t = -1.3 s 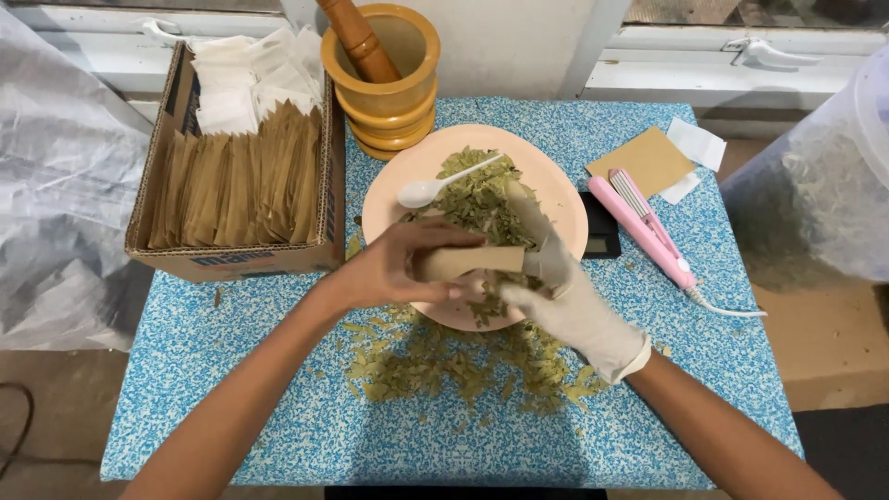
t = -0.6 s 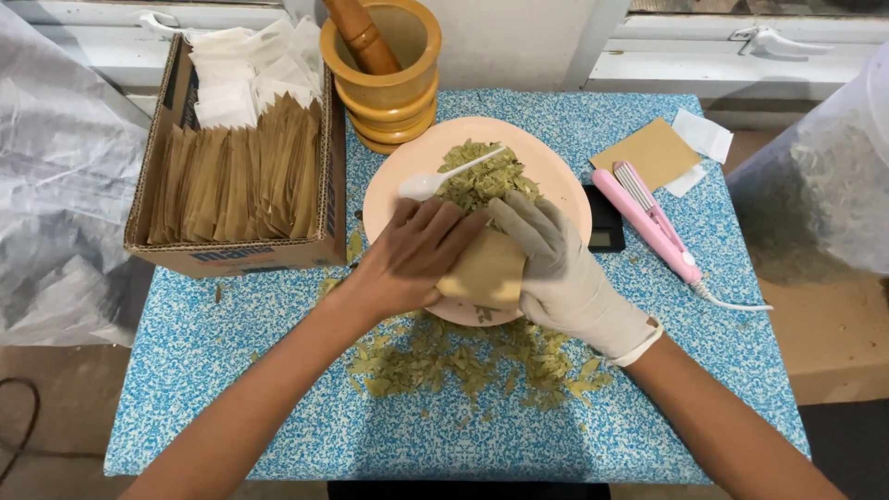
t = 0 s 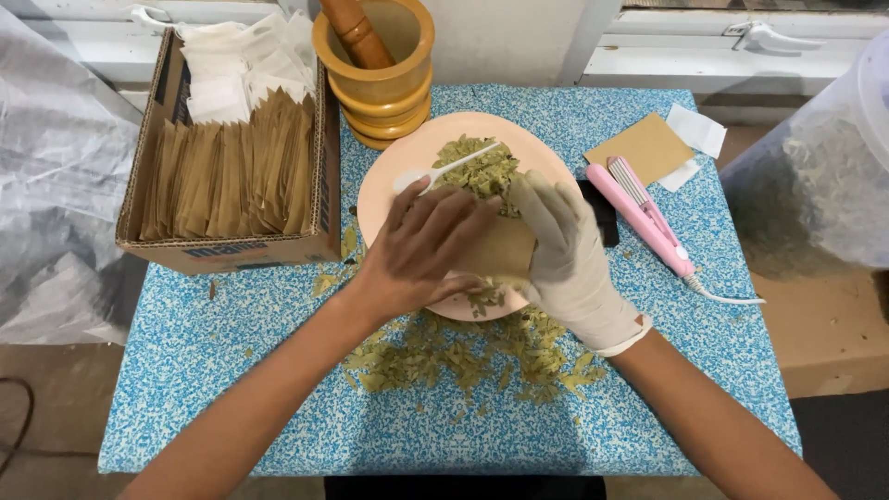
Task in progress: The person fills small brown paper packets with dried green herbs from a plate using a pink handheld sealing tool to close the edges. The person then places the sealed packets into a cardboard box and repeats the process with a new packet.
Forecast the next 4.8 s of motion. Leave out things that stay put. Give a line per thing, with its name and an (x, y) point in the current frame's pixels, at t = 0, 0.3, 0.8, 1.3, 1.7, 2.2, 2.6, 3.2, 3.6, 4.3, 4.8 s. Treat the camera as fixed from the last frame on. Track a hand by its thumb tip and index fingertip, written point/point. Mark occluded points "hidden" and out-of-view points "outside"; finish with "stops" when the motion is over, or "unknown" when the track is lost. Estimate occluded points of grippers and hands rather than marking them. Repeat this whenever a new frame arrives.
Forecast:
small brown paper packet: (492, 249) (483, 287) (479, 265) (470, 271) (456, 255) (453, 245) (464, 269) hidden hidden (454, 240) (458, 224)
white filled tea bag: hidden hidden hidden hidden hidden hidden hidden hidden (223, 44) (333, 27) (524, 210)
left hand: (498, 289)/(482, 216) (486, 258)/(480, 252) (457, 280)/(479, 213) (495, 295)/(488, 236) (477, 277)/(465, 213) (469, 271)/(461, 206) (469, 283)/(473, 218) (471, 272)/(475, 237) (475, 280)/(480, 228) (477, 260)/(450, 192) (485, 253)/(460, 180)
right hand: (511, 286)/(518, 180) (488, 256)/(478, 235) (503, 272)/(511, 289) (494, 263)/(502, 272) (542, 293)/(511, 293) (483, 161)/(467, 160) (210, 58)/(210, 53) (226, 88)/(248, 94) (236, 27)/(223, 22) (379, 24)/outside (547, 214)/(544, 189)

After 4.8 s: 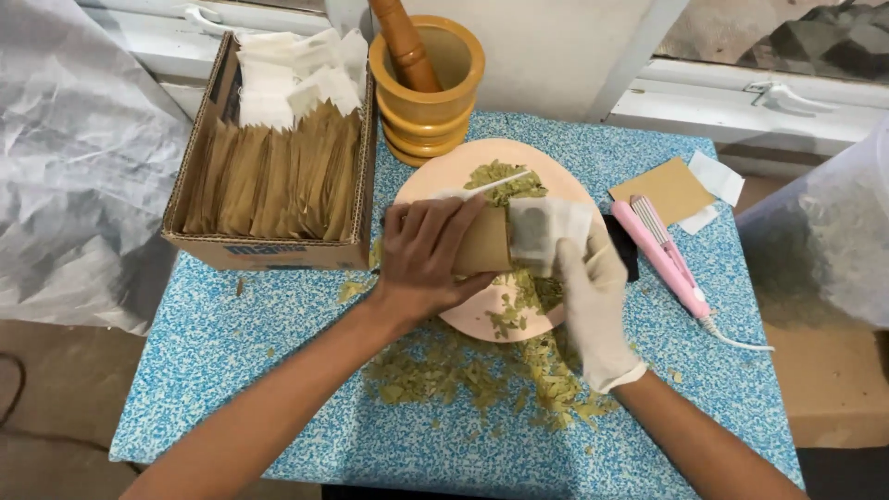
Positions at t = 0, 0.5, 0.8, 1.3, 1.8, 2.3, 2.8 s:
small brown paper packet: (479, 240) (479, 243) (480, 246) (484, 247) (483, 252) (513, 286) (520, 271)
white filled tea bag: (542, 229) (543, 246) (531, 242) (528, 250) (528, 256) (547, 274) (560, 269)
left hand: (502, 270)/(484, 199) (491, 262)/(480, 207) (494, 262)/(480, 215) (496, 265)/(487, 215) (500, 276)/(489, 216) (510, 286)/(505, 262) (506, 289)/(514, 228)
right hand: (564, 235)/(561, 210) (564, 238)/(551, 227) (547, 245)/(567, 210) (532, 258)/(536, 228) (518, 263)/(538, 210) (494, 288)/(511, 256) (502, 288)/(509, 259)

